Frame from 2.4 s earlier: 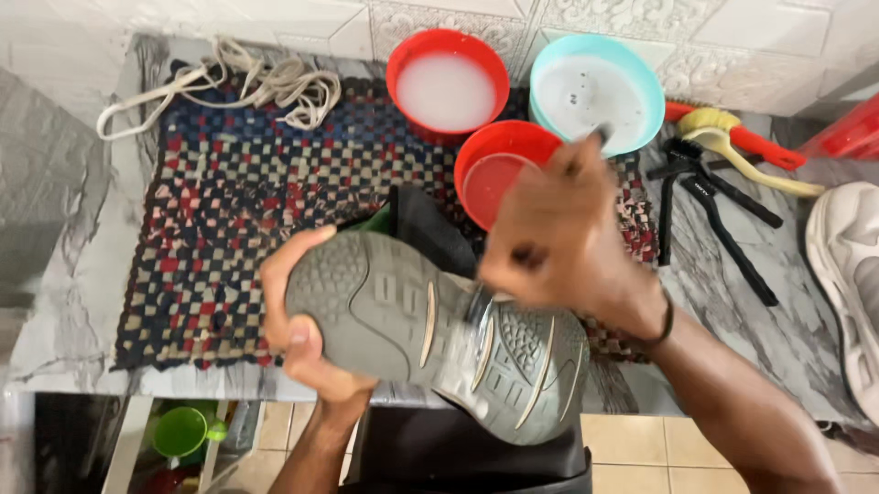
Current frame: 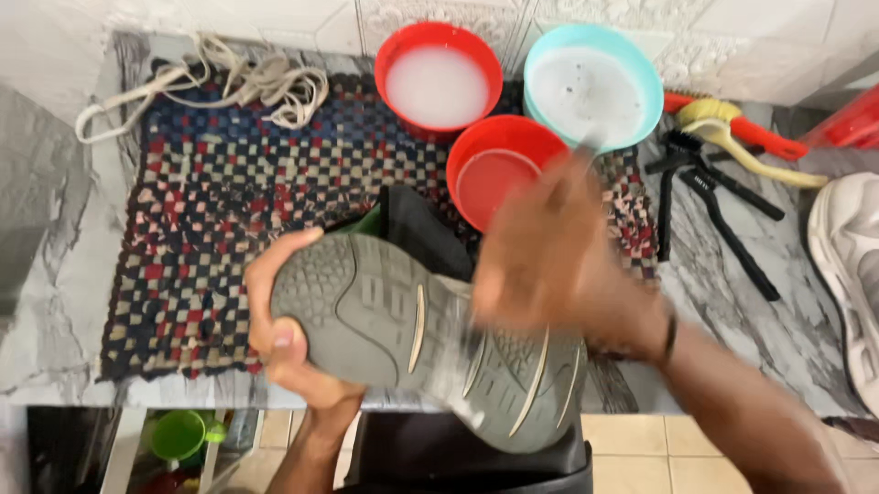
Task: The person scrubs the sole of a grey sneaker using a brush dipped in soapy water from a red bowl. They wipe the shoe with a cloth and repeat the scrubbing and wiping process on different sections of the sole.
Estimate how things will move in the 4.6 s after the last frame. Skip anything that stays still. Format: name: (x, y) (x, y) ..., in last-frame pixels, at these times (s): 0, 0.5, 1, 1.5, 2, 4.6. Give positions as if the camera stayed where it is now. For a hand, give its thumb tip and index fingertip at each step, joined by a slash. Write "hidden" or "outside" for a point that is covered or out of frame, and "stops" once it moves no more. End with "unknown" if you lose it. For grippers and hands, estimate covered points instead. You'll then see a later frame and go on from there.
thin black brush: (525, 254) (549, 244) (523, 320) (531, 302) (544, 282) (540, 258)
left hand: (280, 334)/(321, 246) (283, 339)/(326, 249) (283, 336)/(325, 249) (272, 349)/(325, 267) (282, 337)/(327, 250) (282, 339)/(322, 244)
right hand: (499, 330)/(517, 269) (537, 247)/(545, 253) (497, 299)/(520, 324) (533, 282)/(543, 310) (523, 270)/(548, 285) (499, 318)/(512, 333)

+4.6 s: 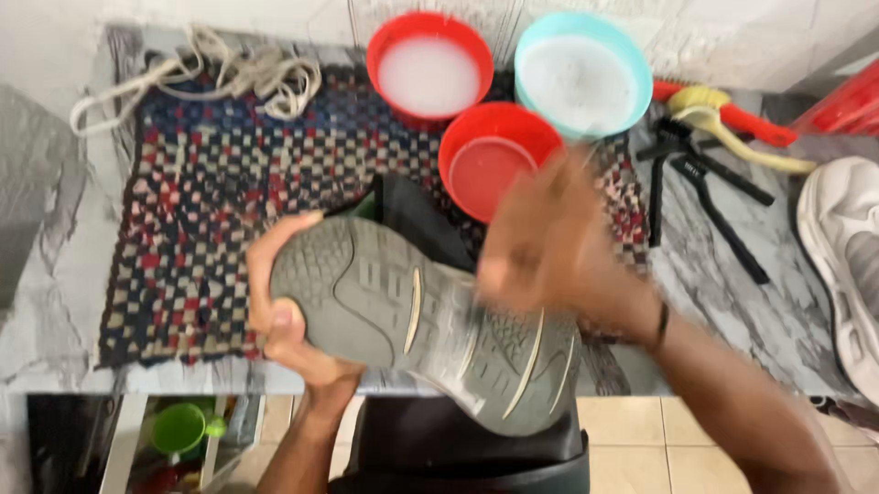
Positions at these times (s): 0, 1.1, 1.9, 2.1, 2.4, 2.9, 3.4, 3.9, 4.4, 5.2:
sneaker with grey sole: (420, 322) (424, 332) (430, 327) (430, 324) (431, 334) (305, 369) (279, 393) (272, 370) (267, 372) (285, 373)
thin black brush: (533, 247) (501, 293) (536, 223) (537, 230) (593, 212) (640, 253) stops
dark grey and green cloth: (412, 222) (412, 222) (412, 222) (412, 222) (412, 222) (412, 222) (396, 310) (342, 336) (307, 346) (414, 339)
left hand: (278, 324)/(316, 235) (278, 321)/(321, 239) (283, 324)/(324, 240) (282, 331)/(322, 239) (278, 318)/(319, 233) (98, 320)/(194, 221) (106, 290)/(206, 229) (153, 265)/(238, 220) (154, 259)/(245, 217) (144, 266)/(239, 221)
right hand: (492, 305)/(506, 319) (471, 293)/(500, 321) (523, 234)/(531, 244) (489, 304)/(492, 288) (553, 206)/(568, 238) (512, 369)/(522, 282) (441, 337)/(420, 284) (383, 430)/(333, 379) (325, 454)/(288, 347) (488, 477)/(468, 384)

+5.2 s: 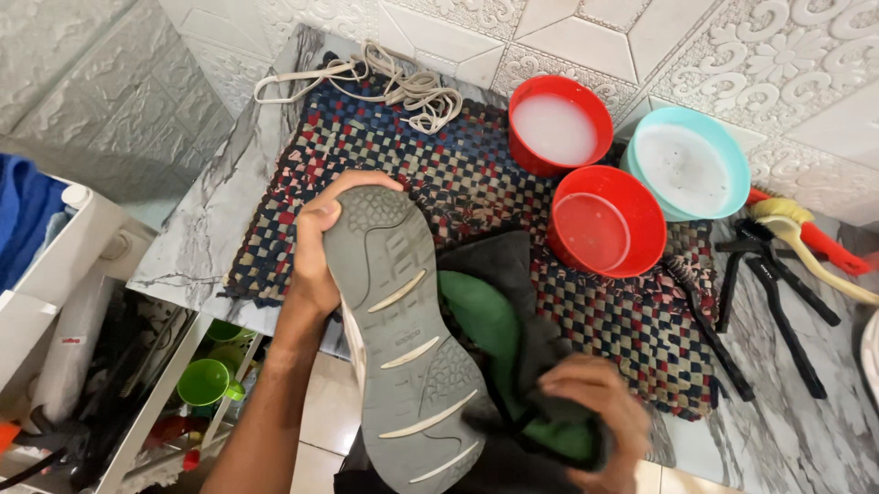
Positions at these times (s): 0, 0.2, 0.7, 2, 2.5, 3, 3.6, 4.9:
sneaker with grey sole: (402, 336) (406, 344) (499, 323) (512, 326) (546, 306) (533, 296) (555, 338) (547, 354)
thin black brush: (707, 329) (707, 329) (707, 329) (762, 168) (758, 179) (780, 163) (780, 169) (646, 146)
dark grey and green cloth: (505, 343) (503, 320) (581, 342) stops
left hand: (335, 214)/(398, 201) (341, 214)/(415, 197) (480, 169)/(537, 174) (504, 185)/(560, 200) (545, 169)/(599, 188) (518, 157)/(564, 185) (529, 173)/(577, 192) (499, 193)/(556, 196)
right hand: (570, 478)/(549, 396) (543, 385)/(529, 314) (715, 399)/(737, 360) (768, 191)/(766, 175) (749, 197)/(742, 192) (786, 175)/(792, 171) (798, 178)/(792, 182) (637, 158)/(639, 149)

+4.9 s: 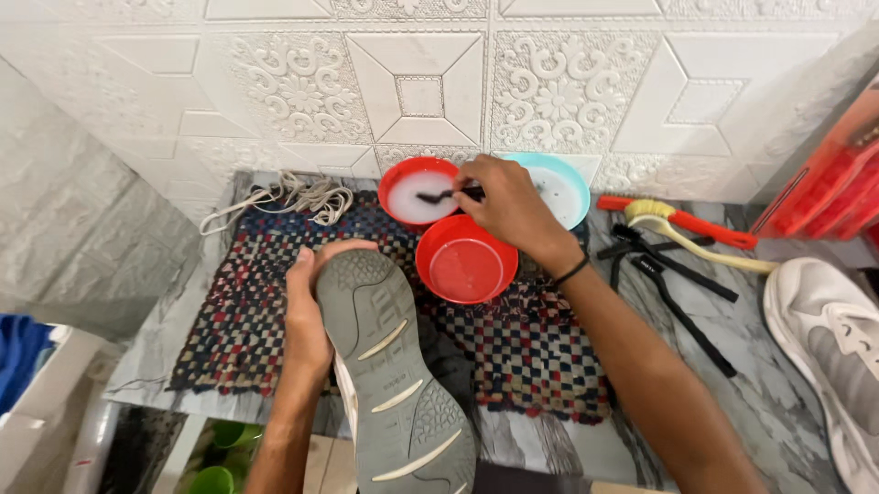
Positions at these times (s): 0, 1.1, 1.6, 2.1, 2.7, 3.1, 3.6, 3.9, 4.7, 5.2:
sneaker with grey sole: (390, 376) (375, 365) (379, 357) (387, 353) (379, 357) (378, 358) (364, 366) (364, 365) (375, 387) (382, 390)
thin black brush: (464, 193) (464, 185) (465, 168) (485, 258) (496, 249) (502, 251) (505, 250) (511, 251) (434, 261) (411, 267)
left hand: (307, 258)/(374, 249) (317, 265)/(381, 249) (342, 269)/(393, 249) (352, 263)/(403, 250) (342, 257)/(390, 255) (335, 245)/(390, 254) (336, 264)/(395, 258) (336, 268)/(392, 247) (304, 319)/(358, 290) (308, 331)/(359, 302)
right hand: (457, 204)/(456, 197) (464, 199)/(469, 190) (476, 182)/(477, 172) (496, 274)/(488, 264) (528, 267)/(498, 247) (523, 270)/(502, 247) (519, 262)/(508, 248) (526, 265)/(513, 254) (407, 252)/(445, 272) (391, 273)/(406, 294)

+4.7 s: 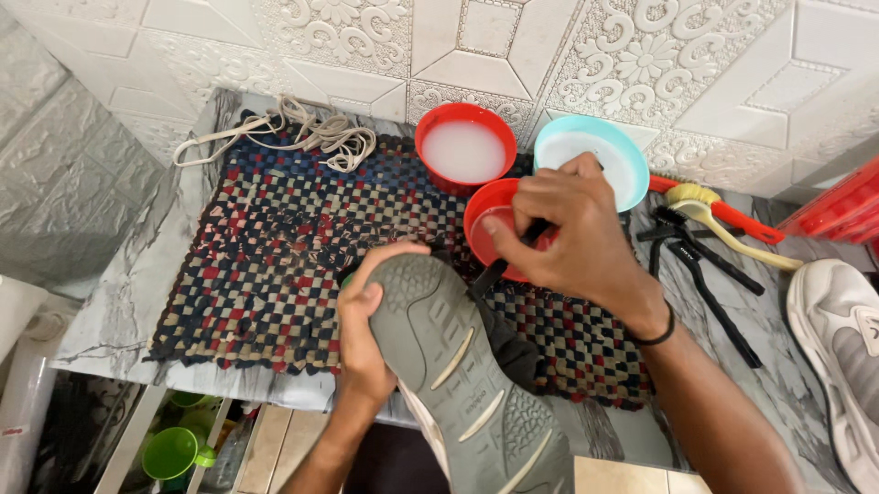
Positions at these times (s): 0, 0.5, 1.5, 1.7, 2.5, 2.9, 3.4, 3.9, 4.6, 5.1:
thin black brush: (529, 236) (504, 241) (490, 280) (513, 233) (480, 309) (508, 243) (489, 272) (468, 306) (464, 300) (471, 268)
left hand: (376, 296)/(429, 261) (374, 309)/(421, 273) (369, 316)/(418, 279) (378, 312)/(421, 276) (371, 313)/(421, 278) stops
right hand: (493, 221)/(543, 250) (473, 245)/(499, 274) (474, 271)/(496, 291) (496, 226)/(519, 256) (456, 294)/(496, 277) (476, 248)/(503, 279) (466, 268)/(484, 288) (435, 306)/(464, 283) (441, 276)/(471, 301) (447, 268)/(472, 295)

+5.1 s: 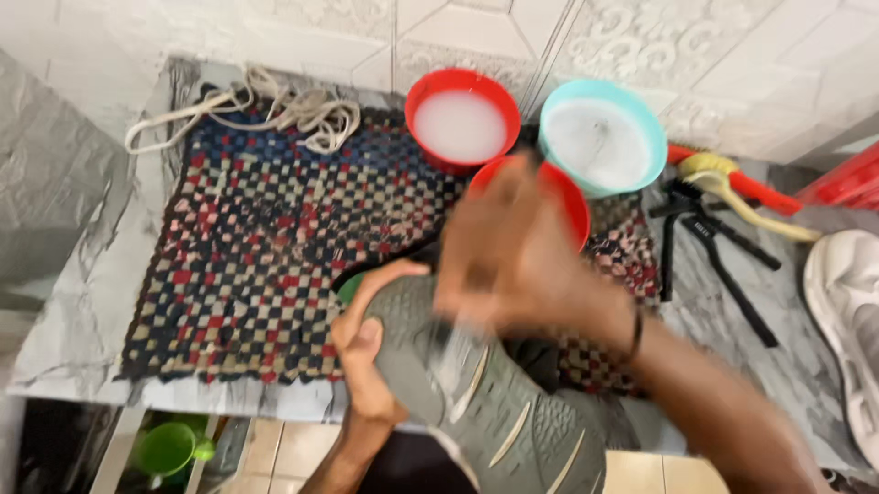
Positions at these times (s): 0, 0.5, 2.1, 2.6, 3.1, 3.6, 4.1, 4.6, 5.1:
sneaker with grey sole: (483, 398) (483, 399) (479, 421) (479, 414) (481, 396) (483, 395) (479, 426) (478, 428) (483, 393)
thin black brush: (481, 268) (484, 227) (496, 353) (500, 341) (497, 297) (505, 259) (484, 326) (470, 341) (489, 269)
right hand: (452, 269)/(483, 299) (435, 275)/(450, 275) (514, 254)/(556, 280) (479, 315)/(514, 344) (454, 348)/(479, 337) (445, 322)/(476, 320) (441, 350)/(466, 325) (423, 347)/(465, 358) (433, 359)/(461, 333)

